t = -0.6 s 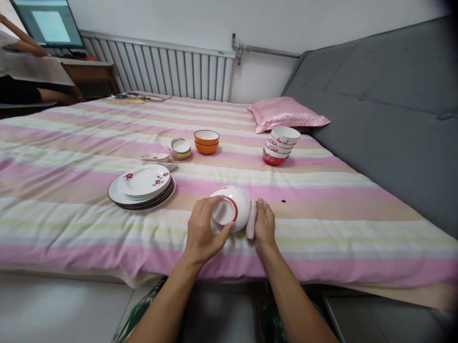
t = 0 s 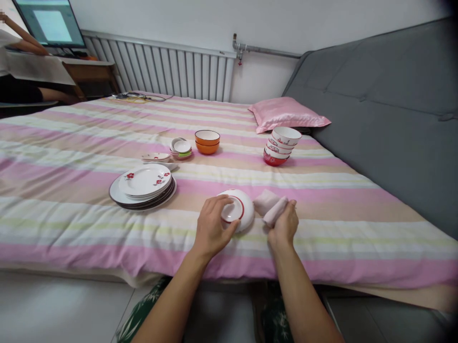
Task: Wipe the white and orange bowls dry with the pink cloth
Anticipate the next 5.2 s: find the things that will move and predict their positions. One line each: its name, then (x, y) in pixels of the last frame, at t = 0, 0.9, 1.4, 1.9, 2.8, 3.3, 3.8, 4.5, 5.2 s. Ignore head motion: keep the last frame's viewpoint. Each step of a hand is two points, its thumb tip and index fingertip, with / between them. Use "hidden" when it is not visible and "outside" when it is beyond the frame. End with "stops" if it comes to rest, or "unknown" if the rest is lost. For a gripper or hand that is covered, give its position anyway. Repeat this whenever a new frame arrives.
white bowl with red base: (235, 211) (235, 211) (235, 211) (231, 211) (230, 211) (231, 211) (235, 212) (227, 217) (229, 216)
pink cloth: (270, 207) (248, 210) (253, 204) (234, 202) (236, 204) (242, 204) (258, 197) (230, 201) (232, 201)
left hand: (236, 219)/(234, 204) (238, 228)/(224, 197) (236, 230)/(225, 197) (234, 227)/(223, 198) (235, 228)/(221, 199) (235, 230)/(223, 199) (235, 231)/(223, 198) (230, 228)/(227, 207) (234, 228)/(228, 205)
right hand: (294, 200)/(280, 202) (246, 203)/(244, 191) (258, 193)/(249, 189) (229, 211)/(228, 199) (236, 212)/(231, 201) (243, 209)/(236, 208) (268, 188)/(263, 183) (231, 210)/(230, 197) (234, 211)/(227, 200)

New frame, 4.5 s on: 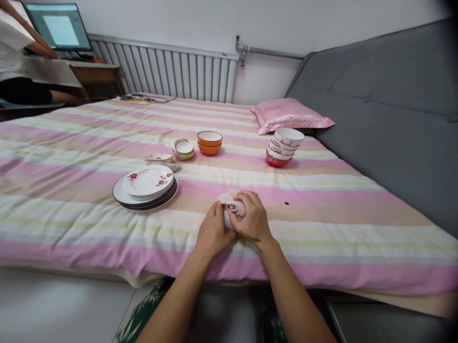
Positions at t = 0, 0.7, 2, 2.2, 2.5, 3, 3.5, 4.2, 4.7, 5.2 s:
white bowl with red base: (230, 218) (231, 217) (239, 213) (239, 213) (239, 214) (239, 213) (240, 213) (234, 213) (229, 217) (229, 216)
pink cloth: (233, 202) (235, 202) (271, 202) (281, 202) (281, 205) (272, 205) (295, 202) (266, 205) (258, 206) (260, 204)
left hand: (232, 229)/(229, 209) (237, 229)/(231, 207) (237, 232)/(225, 200) (237, 232)/(225, 200) (237, 232)/(226, 200) (237, 232)/(225, 200) (237, 232)/(227, 199) (237, 232)/(227, 201) (231, 228)/(229, 205) (234, 228)/(226, 199)
right hand: (233, 211)/(233, 199) (237, 213)/(229, 201) (285, 194)/(286, 195) (297, 193)/(296, 190) (294, 189)/(297, 185) (296, 195)/(295, 199) (333, 201)/(327, 204) (239, 205)/(235, 205) (228, 216)/(227, 203) (230, 212)/(229, 199)

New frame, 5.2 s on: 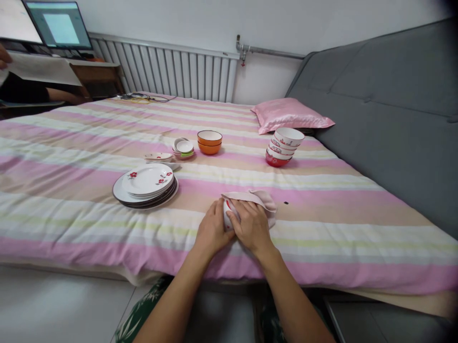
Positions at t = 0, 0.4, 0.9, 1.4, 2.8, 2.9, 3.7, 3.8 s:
white bowl with red base: (228, 214) (229, 215) (228, 217) (229, 214) (236, 204) (236, 205) (236, 209) (236, 209)
left hand: (233, 227)/(225, 198) (233, 227)/(225, 198) (232, 227)/(226, 202) (234, 228)/(224, 199) (230, 223)/(226, 198) (228, 218)/(227, 199) (232, 225)/(225, 198) (233, 225)/(225, 198)
right hand: (229, 211)/(229, 198) (233, 211)/(230, 202) (230, 210)/(225, 199) (232, 203)/(226, 193) (222, 235)/(235, 212) (220, 237)/(229, 213) (235, 228)/(247, 211) (238, 226)/(249, 208)

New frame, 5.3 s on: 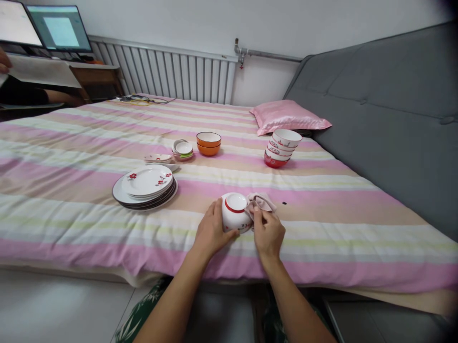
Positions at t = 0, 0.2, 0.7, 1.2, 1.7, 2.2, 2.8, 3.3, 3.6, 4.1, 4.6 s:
pink cloth: (260, 204) (261, 203) (261, 200) (262, 200) (262, 201) (262, 201) (263, 202) (264, 201) (263, 200) (263, 199) (268, 198)
left hand: (235, 231)/(223, 199) (235, 231)/(223, 199) (236, 230)/(223, 199) (235, 230)/(224, 199) (236, 231)/(224, 199) (236, 231)/(224, 198) (237, 231)/(225, 199) (225, 205)/(221, 206) (229, 209)/(230, 206) (234, 206)/(231, 194) (246, 217)/(241, 205)
right hand: (258, 208)/(251, 210) (252, 209)/(250, 206) (250, 200)/(244, 193) (251, 201)/(244, 194) (253, 203)/(248, 198) (245, 203)/(247, 197) (248, 204)/(247, 196) (251, 206)/(249, 196) (254, 206)/(249, 198) (258, 204)/(257, 198) (277, 191)/(276, 176)

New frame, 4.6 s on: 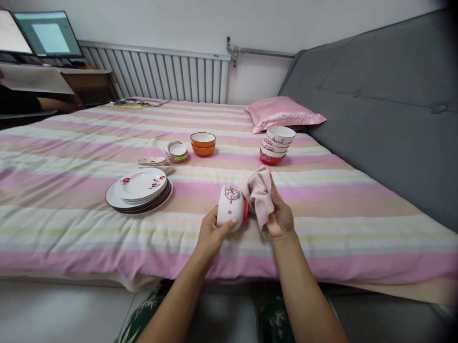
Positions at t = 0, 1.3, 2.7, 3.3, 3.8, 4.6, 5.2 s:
white bowl with red base: (232, 208) (231, 210) (223, 210) (213, 220) (212, 224) (215, 218) (224, 216)
pink cloth: (260, 196) (253, 198) (250, 207) (243, 207) (248, 215) (249, 214) (258, 213)
left hand: (238, 217)/(234, 205) (243, 231)/(240, 218) (230, 215)/(225, 219) (204, 205)/(198, 220) (203, 200)/(205, 215) (203, 200)/(206, 214) (213, 201)/(220, 216)
right hand: (268, 189)/(267, 174) (243, 197)/(230, 184) (228, 220)/(222, 198) (240, 217)/(233, 204) (226, 219)/(216, 203) (216, 219)/(216, 200) (234, 212)/(230, 194)

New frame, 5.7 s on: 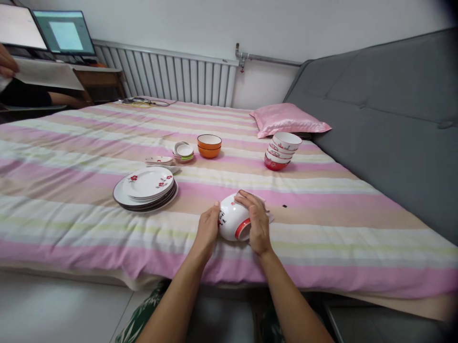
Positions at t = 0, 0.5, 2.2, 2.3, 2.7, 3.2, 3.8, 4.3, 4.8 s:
white bowl with red base: (234, 218) (231, 213) hidden (225, 201) (232, 201) (224, 201) (223, 201) (234, 208) (239, 218)
pink cloth: (266, 211) (264, 209) (254, 223) (255, 223) (260, 223) (250, 213) (248, 213) (252, 211) (274, 208)
left hand: (224, 201)/(231, 213) (212, 200)/(220, 202) unknown
right hand: (254, 207)/(236, 199) (257, 205)/(246, 192) (210, 246)/(215, 212) (214, 246)/(218, 210) (224, 232)/(223, 206) (240, 219)/(234, 217) (229, 220)/(242, 208) (252, 211)/(252, 211) (282, 196)/(276, 196)

